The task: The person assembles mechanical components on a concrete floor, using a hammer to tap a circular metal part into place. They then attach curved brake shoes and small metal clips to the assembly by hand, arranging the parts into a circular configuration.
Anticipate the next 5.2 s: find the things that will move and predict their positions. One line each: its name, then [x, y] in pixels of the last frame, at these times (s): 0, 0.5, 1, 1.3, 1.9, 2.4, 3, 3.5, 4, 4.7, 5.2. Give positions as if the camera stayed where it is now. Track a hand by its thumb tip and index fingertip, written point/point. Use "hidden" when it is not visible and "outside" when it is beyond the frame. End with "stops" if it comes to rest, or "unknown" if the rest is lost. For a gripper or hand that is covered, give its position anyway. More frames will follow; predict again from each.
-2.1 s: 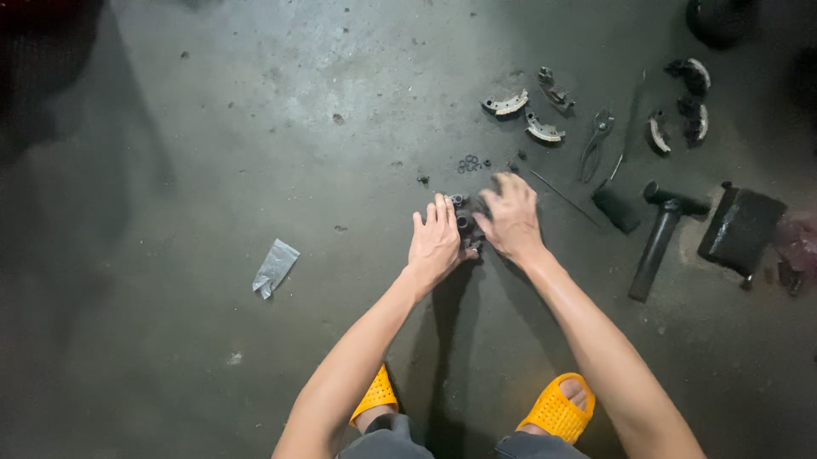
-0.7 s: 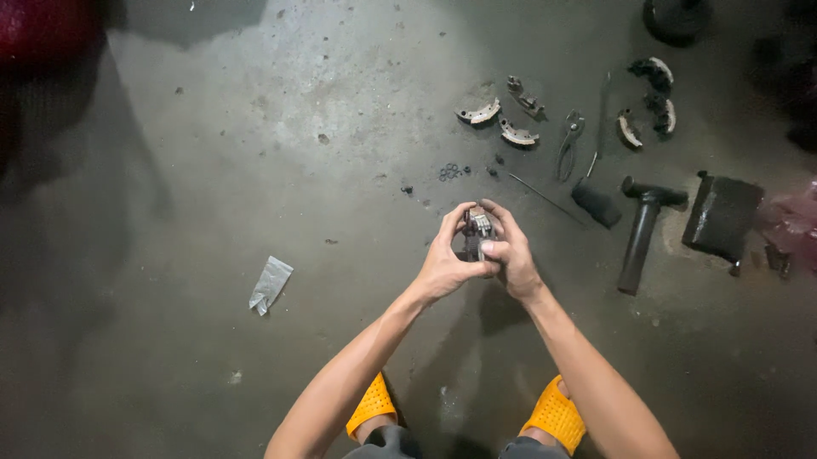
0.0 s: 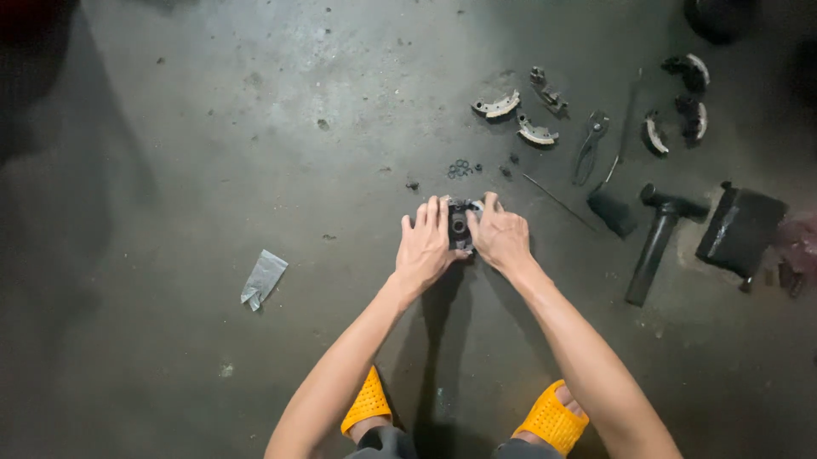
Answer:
round metal clutch assembly with curved shoes: [460, 227] [464, 223] [464, 224] [464, 224] [462, 224] [464, 224] [465, 224] [467, 222] [485, 213] [480, 226] [470, 222]
small black rubber damper: [477, 167] [477, 167] [479, 203] hidden hidden hidden hidden hidden hidden hidden hidden
left hand: [462, 256]/[443, 199] [468, 255]/[444, 199] [467, 254]/[444, 199] [466, 253]/[443, 198] [467, 255]/[443, 199] [467, 254]/[444, 198] [466, 255]/[444, 199] [472, 254]/[450, 197] [497, 265]/[469, 174] [499, 278]/[478, 181] [476, 259]/[461, 189]
right hand: [468, 215]/[487, 202] [490, 180]/[498, 162] [483, 210]/[485, 198] [480, 220]/[483, 210] [477, 217]/[485, 212] [479, 217]/[481, 208] [517, 217]/[520, 198] [509, 215]/[511, 196] [485, 244]/[496, 178] [488, 254]/[488, 192] [461, 245]/[474, 202]

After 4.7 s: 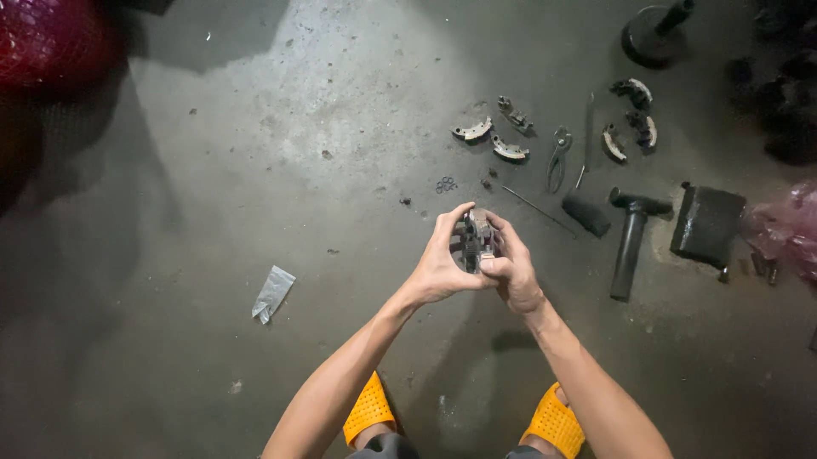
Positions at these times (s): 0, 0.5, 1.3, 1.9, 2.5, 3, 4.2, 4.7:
long dark flat metal pry tool: [588, 128] [588, 128] [588, 128] [588, 128] [610, 184] [493, 234] [553, 262] [553, 262]
left hand: [495, 283]/[473, 201] [476, 277]/[460, 215] [468, 277]/[449, 224] [470, 272]/[444, 220] [477, 274]/[452, 222] stops
right hand: [484, 264]/[483, 213] [461, 262]/[473, 226] [476, 240]/[493, 228] [613, 166]/[617, 166] [619, 171]/[617, 157] [499, 238]/[501, 243] [497, 251]/[511, 245] [494, 249]/[499, 239]

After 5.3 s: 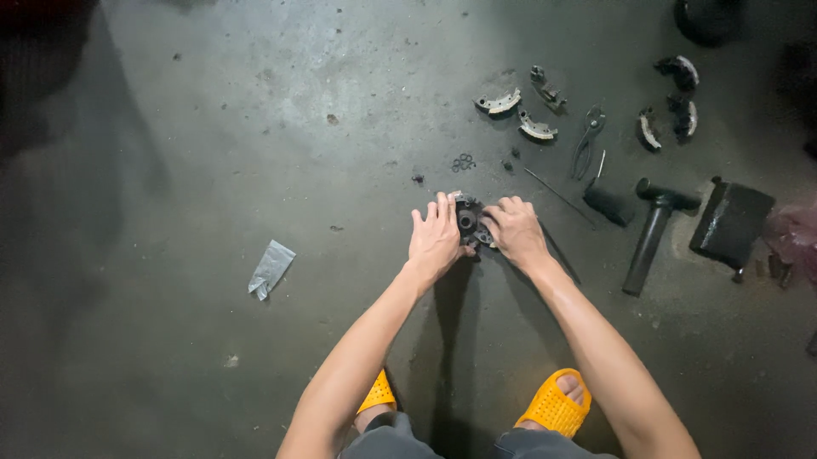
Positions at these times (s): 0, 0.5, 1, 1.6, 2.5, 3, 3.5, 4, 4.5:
round metal clutch assembly with curved shoes: [468, 222] [471, 221] [486, 227] [490, 218] [491, 225] [472, 216] [470, 213] [471, 211] [495, 230]
left hand: [469, 253]/[448, 197] [470, 255]/[449, 195] [492, 266]/[473, 187] [497, 266]/[488, 176] [496, 260]/[493, 192] [472, 250]/[459, 190] [471, 245]/[455, 189] [471, 245]/[457, 189] [492, 268]/[485, 187]
right hand: [484, 220]/[487, 209] [507, 220]/[512, 198] [525, 202]/[507, 202] [492, 250]/[501, 191] [484, 250]/[491, 199] [483, 206]/[505, 189] [485, 196]/[504, 193] [495, 202]/[493, 196] [524, 205]/[517, 218]

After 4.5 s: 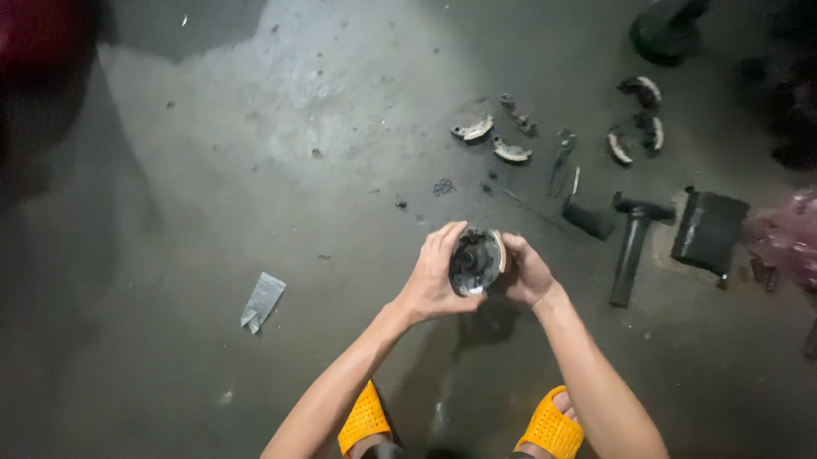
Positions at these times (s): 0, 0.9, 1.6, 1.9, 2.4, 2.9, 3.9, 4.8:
round metal clutch assembly with curved shoes: [476, 260] [475, 248] [445, 239] [445, 244] [452, 239] [453, 239] [455, 237] [451, 242]
long dark flat metal pry tool: [538, 268] [538, 268] [530, 257] [518, 253] [498, 246] [514, 254] [551, 273] [551, 273]
left hand: [476, 297]/[462, 221] [495, 290]/[474, 210] [457, 265]/[428, 212] [439, 268]/[433, 218] [453, 272]/[433, 217] [453, 272]/[434, 217] [457, 263]/[434, 214] [438, 258]/[451, 220]
right hand: [502, 235]/[496, 247] [477, 277]/[476, 217] [528, 262]/[528, 247] [466, 242]/[468, 248] [511, 253]/[500, 243] [478, 260]/[472, 225] [468, 236]/[478, 227] [486, 271]/[478, 238]

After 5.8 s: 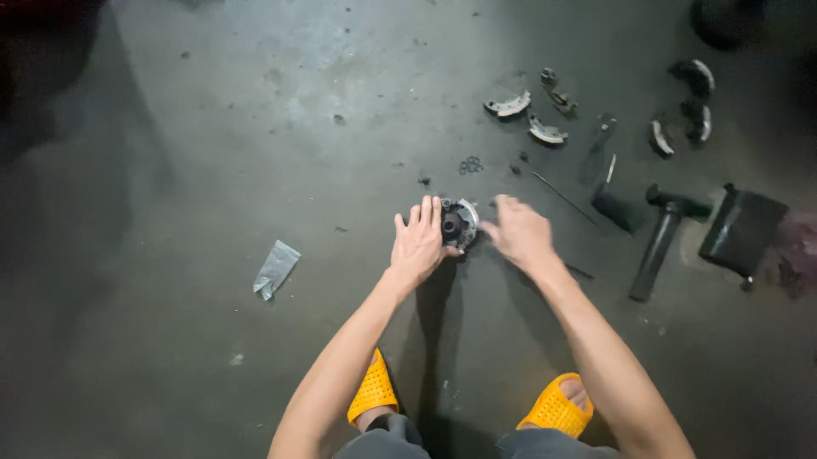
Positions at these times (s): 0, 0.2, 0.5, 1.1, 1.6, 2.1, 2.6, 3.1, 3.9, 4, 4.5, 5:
round metal clutch assembly with curved shoes: [451, 226] [453, 231] [452, 231] [454, 225] [452, 227] [456, 230] [450, 233] [450, 240] [450, 237] [453, 238] [448, 239] [461, 243]
long dark flat metal pry tool: [566, 266] [556, 272] [500, 244] [492, 213] [515, 250] [536, 283] [536, 283] [536, 283] [541, 283] [544, 290] [517, 262] [489, 232]
left hand: [455, 254]/[435, 199] [451, 260]/[443, 201] [454, 264]/[433, 207] [449, 251]/[431, 204] [449, 256]/[433, 202] [443, 247]/[445, 203] [459, 264]/[441, 203] [457, 271]/[453, 205] [452, 267]/[435, 210] [451, 268]/[441, 210] [451, 267]/[433, 214] [451, 254]/[441, 217]
right hand: [493, 232]/[506, 207] [548, 269]/[558, 255] [504, 241]/[500, 231] [491, 219]/[491, 217] [491, 236]/[497, 230] [509, 212]/[507, 199] [522, 283]/[533, 267] [528, 264]/[533, 259] [525, 276]/[540, 253] [536, 289]/[548, 278] [475, 231]/[475, 235] [495, 233]/[489, 229]

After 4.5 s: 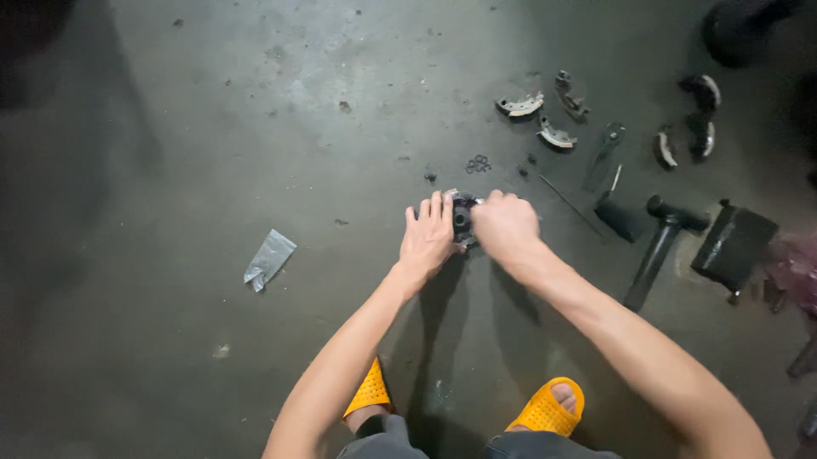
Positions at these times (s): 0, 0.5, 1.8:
long dark flat metal pry tool: [528, 248] [503, 216] [547, 266]
right hand: [487, 215]/[487, 219] [508, 217]/[502, 214] [525, 201]/[530, 192]

